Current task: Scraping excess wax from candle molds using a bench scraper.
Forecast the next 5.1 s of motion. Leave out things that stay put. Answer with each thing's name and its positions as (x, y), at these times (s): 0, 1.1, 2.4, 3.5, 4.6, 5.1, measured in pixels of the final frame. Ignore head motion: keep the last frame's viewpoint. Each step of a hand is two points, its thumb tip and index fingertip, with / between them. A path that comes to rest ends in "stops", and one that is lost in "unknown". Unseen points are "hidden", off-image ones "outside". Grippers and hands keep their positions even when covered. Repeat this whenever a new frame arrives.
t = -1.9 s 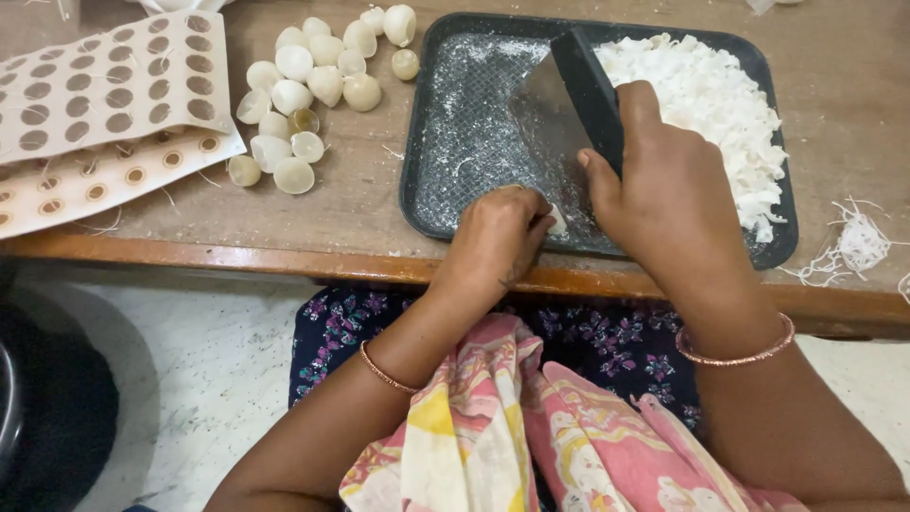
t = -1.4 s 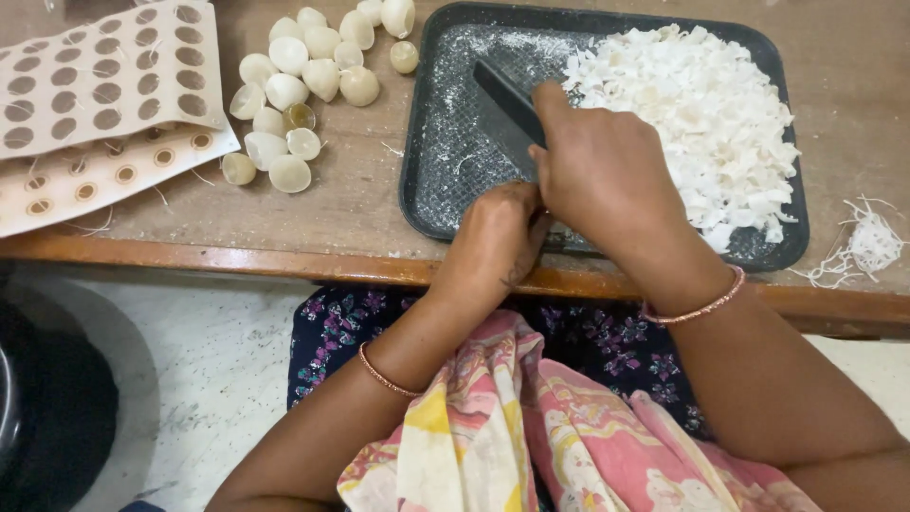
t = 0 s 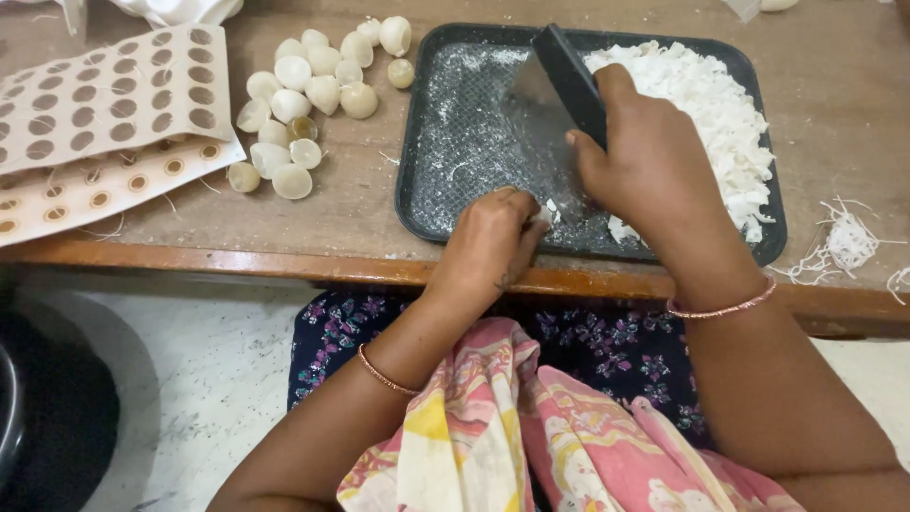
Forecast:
steel bench scraper with black handle: (557, 108) (543, 111) (529, 155) (529, 129) (591, 141) (580, 140)
right hand: (573, 139)/(603, 100) (564, 138)/(589, 92) (566, 186)/(575, 146) (555, 165)/(580, 124) (612, 168)/(637, 127) (595, 175)/(626, 131)

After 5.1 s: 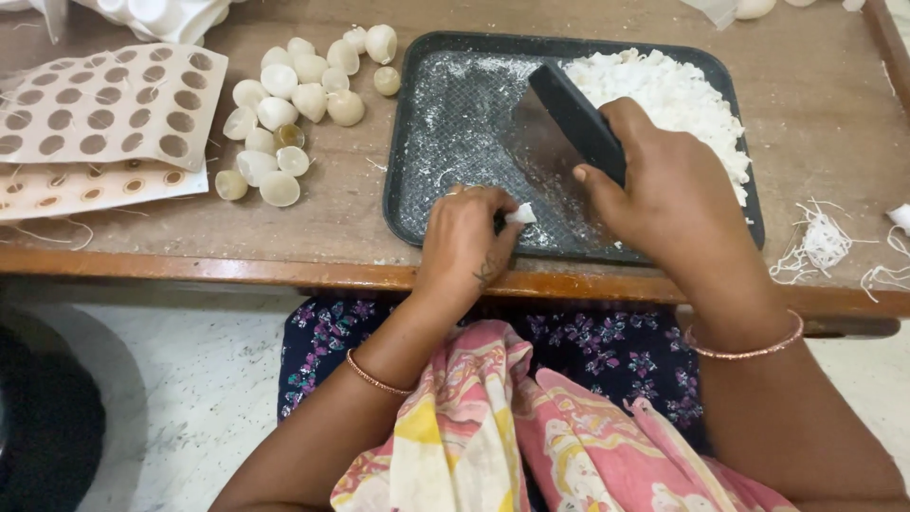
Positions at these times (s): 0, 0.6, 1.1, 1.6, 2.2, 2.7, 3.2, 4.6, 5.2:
steel bench scraper with black handle: (563, 139) (524, 148) (524, 142) (530, 139) (525, 143) (485, 137) (461, 139) (512, 122) (483, 114)
left hand: (520, 223)/(512, 211) (518, 222)/(507, 222) (516, 221)/(507, 220) (514, 223)/(508, 225) (516, 223)/(506, 227) (510, 220)/(500, 223) (507, 224)/(498, 227) (503, 223)/(510, 212) (511, 225)/(515, 205)
right hand: (579, 174)/(608, 131) (549, 188)/(572, 143) (547, 181)/(570, 136) (550, 173)/(573, 125) (544, 179)/(571, 134) (517, 172)/(531, 126) (491, 171)/(504, 139) (533, 157)/(556, 118) (512, 142)/(524, 107)

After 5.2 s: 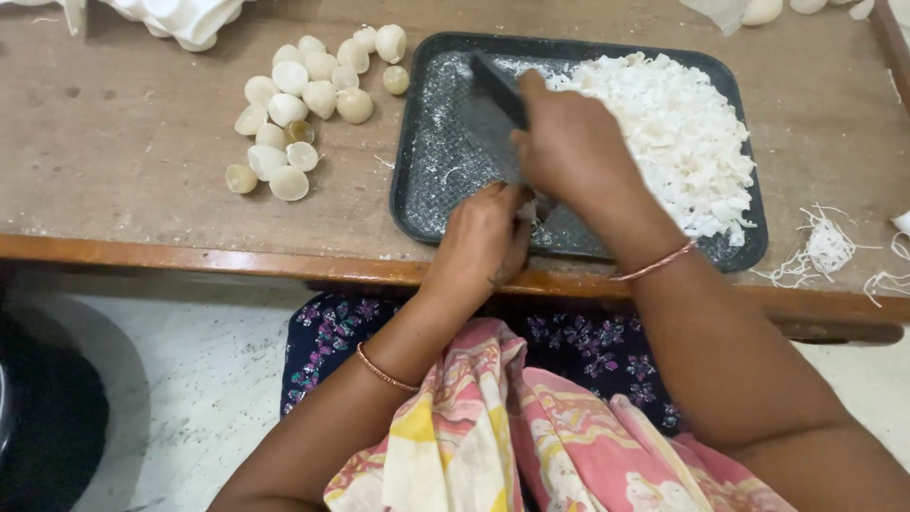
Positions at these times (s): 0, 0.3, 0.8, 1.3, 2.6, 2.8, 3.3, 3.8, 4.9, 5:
steel bench scraper with black handle: (493, 111) (575, 129) (549, 137) (516, 123) (540, 134) (522, 135) (505, 126) (538, 123) (533, 137) (531, 138)
left hand: (519, 218)/(524, 199) (527, 211)/(526, 203) (523, 213)/(517, 212) (522, 213)/(517, 214) (530, 216)/(518, 212) (527, 217)/(518, 217) stops
right hand: (522, 138)/(533, 105) (585, 151)/(614, 120) (562, 165)/(589, 129) (540, 159)/(565, 120) (560, 167)/(585, 127) (549, 175)/(573, 129) (533, 161)/(548, 116) (554, 158)/(578, 122) (551, 172)/(578, 132) (551, 175)/(577, 126)

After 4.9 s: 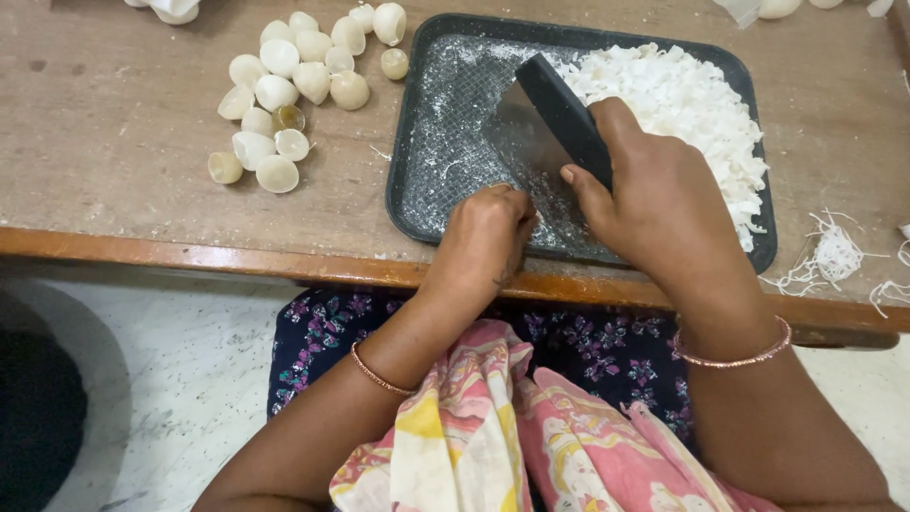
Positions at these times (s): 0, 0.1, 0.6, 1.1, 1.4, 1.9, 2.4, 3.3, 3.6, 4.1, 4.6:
steel bench scraper with black handle: (550, 134) (548, 135) (521, 145) (503, 140) (537, 147) (532, 152) (574, 149) (571, 141) (554, 129) (541, 152) (503, 132)
small white wax piece: hidden hidden hidden (534, 214) (535, 216) (535, 216) (535, 216) (523, 209) (535, 195) (539, 208) hidden
left hand: (531, 218)/(524, 220) (532, 219)/(524, 221) (529, 218)/(524, 218) (517, 210)/(519, 193) (546, 115)/(536, 64) (521, 103)/(521, 112) (536, 142)/(538, 61) (518, 216)/(514, 203) (527, 207)/(526, 200) (524, 209)/(524, 208) (517, 201)/(518, 205)
right hand: (568, 172)/(600, 131) (568, 176)/(600, 124) (557, 187)/(577, 133) (545, 179)/(556, 128) (556, 175)/(564, 119) (547, 183)/(549, 129) (579, 169)/(594, 128) (599, 173)/(623, 130) (578, 170)/(609, 126) (565, 191)/(592, 154) (536, 172)/(550, 126)

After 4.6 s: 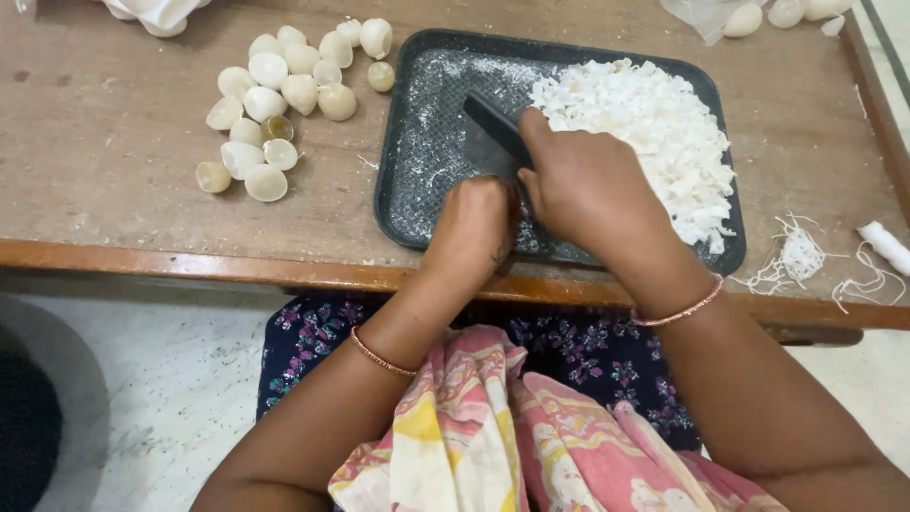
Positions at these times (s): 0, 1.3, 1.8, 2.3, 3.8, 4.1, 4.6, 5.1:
steel bench scraper with black handle: (493, 138) (499, 136) (551, 136) (507, 139) (586, 175) (612, 186) (611, 183) (623, 174)
cream dome-shaped wax shell: (337, 101) (337, 101) (337, 101) (337, 101) (337, 101) (337, 101) (368, 100) (508, 196)
left hand: (506, 205)/(507, 209) (511, 213)/(513, 212) (511, 222)/(511, 212) (509, 213)/(513, 208) (549, 300)/(525, 291) (471, 213)/(465, 189) (361, 106)/(363, 81) (490, 209)/(514, 175)
right hand: (524, 175)/(537, 132) (526, 173)/(540, 129) (564, 168)/(592, 136) (532, 181)/(551, 144) (608, 196)/(625, 162) (624, 205)/(645, 179) (620, 204)/(642, 181) (630, 195)/(657, 172)

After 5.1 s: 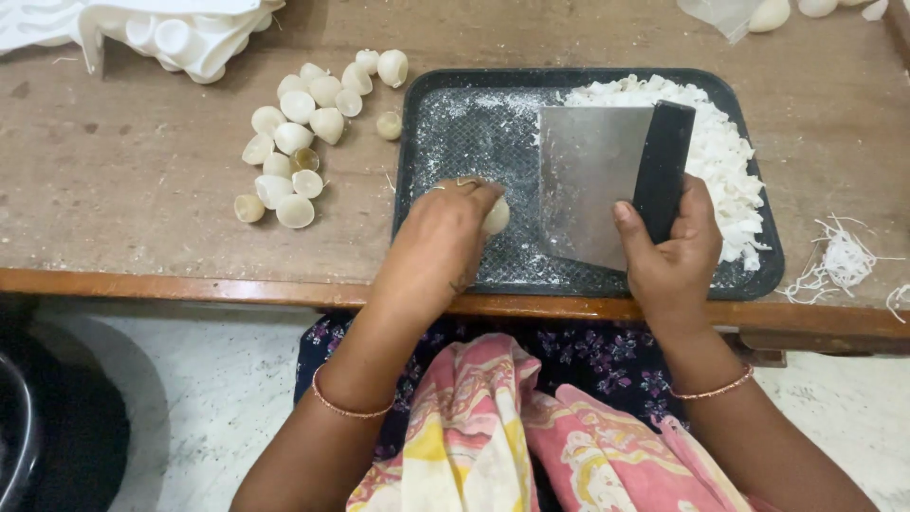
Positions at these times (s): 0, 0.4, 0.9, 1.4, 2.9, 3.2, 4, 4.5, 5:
steel bench scraper with black handle: (611, 185) (609, 143) (535, 145) (497, 148) (483, 140) (466, 146) (459, 151) (527, 138) (494, 148)
cream dome-shaped wax shell: (493, 215) (509, 235) (515, 249) (513, 247) (517, 247) (516, 255) (514, 250) (516, 256) (511, 250)
left hand: (477, 228)/(498, 193) (487, 242)/(507, 204) (508, 252)/(509, 235) (516, 256)/(507, 250) (510, 264)/(514, 243) (531, 273)/(513, 256) (523, 262)/(504, 255) (519, 269)/(515, 245) (521, 265)/(512, 222)
right hand: (620, 205)/(646, 180) (626, 170)/(656, 148) (551, 178)/(579, 137) (521, 185)/(542, 139) (509, 175)/(525, 130) (492, 182)/(510, 144) (492, 191)/(500, 161) (545, 170)/(566, 139) (522, 194)/(542, 160)

